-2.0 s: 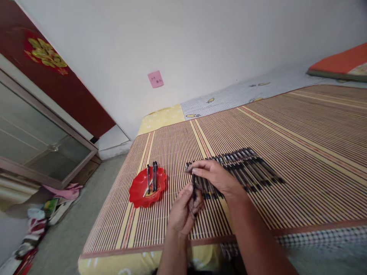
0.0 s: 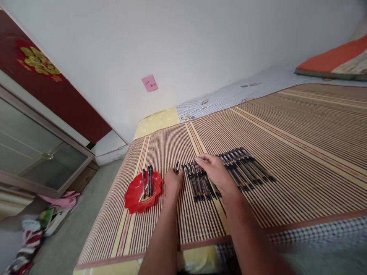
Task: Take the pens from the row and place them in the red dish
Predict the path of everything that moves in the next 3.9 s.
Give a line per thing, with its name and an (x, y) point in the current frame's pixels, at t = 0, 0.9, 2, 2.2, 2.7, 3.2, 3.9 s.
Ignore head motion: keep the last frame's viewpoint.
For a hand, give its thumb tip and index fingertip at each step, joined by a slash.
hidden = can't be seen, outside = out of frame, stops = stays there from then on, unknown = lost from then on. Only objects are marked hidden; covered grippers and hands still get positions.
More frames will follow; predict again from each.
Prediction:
black gel pen: (177, 171) (176, 181) (184, 187) (183, 186) (182, 184) (136, 179) (143, 183)
clear and black pen cap: (182, 168) (185, 175) (187, 169) (185, 175) (183, 173) (139, 170) (144, 173)
left hand: (182, 171)/(179, 172) (187, 181)/(186, 185) (190, 185)/(191, 189) (190, 184)/(189, 187) (185, 184)/(185, 182) (141, 178)/(139, 179) (147, 180)/(145, 180)
right hand: (195, 158)/(195, 163) (185, 173)/(185, 171) (188, 166)/(186, 165) (186, 169)/(184, 167) (184, 169)/(184, 169) (189, 165)/(188, 166) (189, 165)/(188, 167)

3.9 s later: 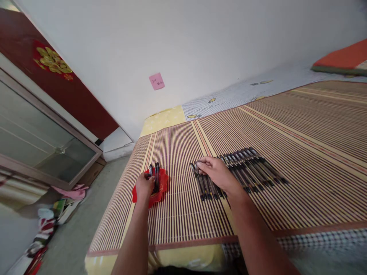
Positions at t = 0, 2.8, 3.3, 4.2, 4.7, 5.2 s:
right hand: (197, 163)/(195, 165) (209, 151)/(206, 154) (214, 148)/(212, 152) (218, 150)/(216, 153) stops

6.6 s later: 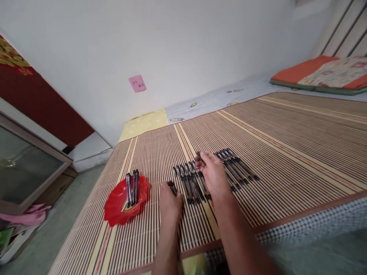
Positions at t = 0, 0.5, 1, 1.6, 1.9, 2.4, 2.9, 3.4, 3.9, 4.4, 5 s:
black gel pen: (174, 191) (169, 194) (170, 195) (162, 190) (165, 192) (169, 196) (169, 194) (168, 193) (167, 194) (169, 195) (168, 198)
thin pen refill with tip: hidden hidden hidden hidden hidden (180, 175) (186, 166) (185, 169) (180, 173) hidden hidden
left hand: (176, 193)/(173, 185) (171, 196)/(168, 193) (170, 195)/(168, 195) (166, 188)/(166, 191) (172, 190)/(171, 193) (173, 187)/(175, 188) (173, 188)/(175, 186) (173, 189)/(175, 186) (173, 189)/(175, 186) (172, 189)/(175, 188) (173, 188)/(175, 189)
right hand: (200, 152)/(198, 155) (198, 153)/(196, 156) (195, 154)/(194, 157) (181, 162)/(181, 165) (170, 174)/(170, 175) (184, 160)/(186, 161) (196, 152)/(198, 154) (194, 153)/(195, 153) (188, 157)/(186, 156) (174, 173)/(170, 172) (172, 172)/(172, 175)

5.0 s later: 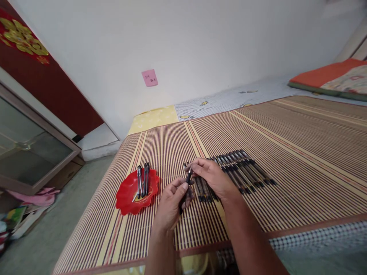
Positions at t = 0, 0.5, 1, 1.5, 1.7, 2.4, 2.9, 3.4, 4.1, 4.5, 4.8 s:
black gel pen: (185, 192) (185, 192) (185, 192) (186, 192) (186, 192) (187, 192) (189, 189) (185, 188) (189, 185) (174, 177) (180, 167)
left hand: (190, 183)/(190, 184) (189, 182)/(190, 183) (189, 182)/(189, 182) (191, 184)/(190, 183) (191, 184)/(190, 182) (192, 183)/(190, 182) (194, 185)/(195, 182) (190, 182)/(192, 182) (195, 182)/(196, 185) (181, 176)/(178, 179) (186, 167)/(182, 167)
right hand: (190, 166)/(187, 170) (190, 167)/(187, 169) (190, 166)/(187, 168) (190, 167)/(187, 168) (189, 166)/(189, 169) (189, 167)/(188, 170) (190, 164)/(192, 169) (186, 173)/(187, 176) (190, 164)/(188, 168) (204, 152)/(202, 154) (208, 149)/(205, 152)

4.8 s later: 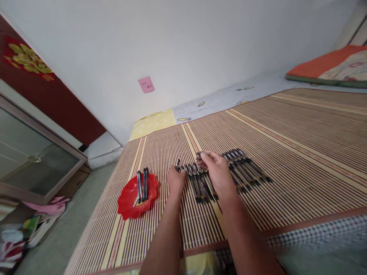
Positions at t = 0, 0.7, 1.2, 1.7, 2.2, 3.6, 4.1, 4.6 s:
black gel pen: (178, 170) (173, 180) (180, 184) (183, 184) (182, 184) hidden (126, 190) hidden
clear and black pen cap: (139, 176) (139, 176) (139, 176) (139, 176) (139, 176) (139, 176) (139, 176) (135, 187)
clear and black pen cap: (183, 169) (183, 177) (191, 162) (187, 166) (184, 175) hidden hidden hidden
left hand: (184, 170)/(181, 170) (185, 181)/(182, 182) (181, 181)/(185, 191) (185, 183)/(188, 191) (187, 184)/(184, 187) unknown
right hand: (200, 152)/(198, 155) (187, 166)/(186, 167) (192, 157)/(193, 157) (188, 161)/(189, 160) (184, 168)/(185, 169) (186, 166)/(185, 169) stops

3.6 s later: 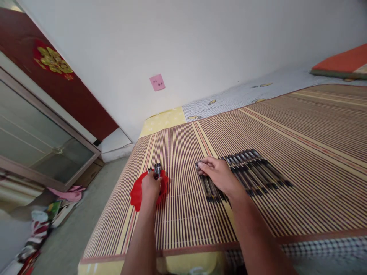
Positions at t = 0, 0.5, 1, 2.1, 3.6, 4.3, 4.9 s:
black gel pen: hidden (137, 183) hidden (144, 187) (143, 180) (144, 179) (146, 181)
clear and black pen cap: (151, 172) (151, 172) (149, 180) (151, 167) stops

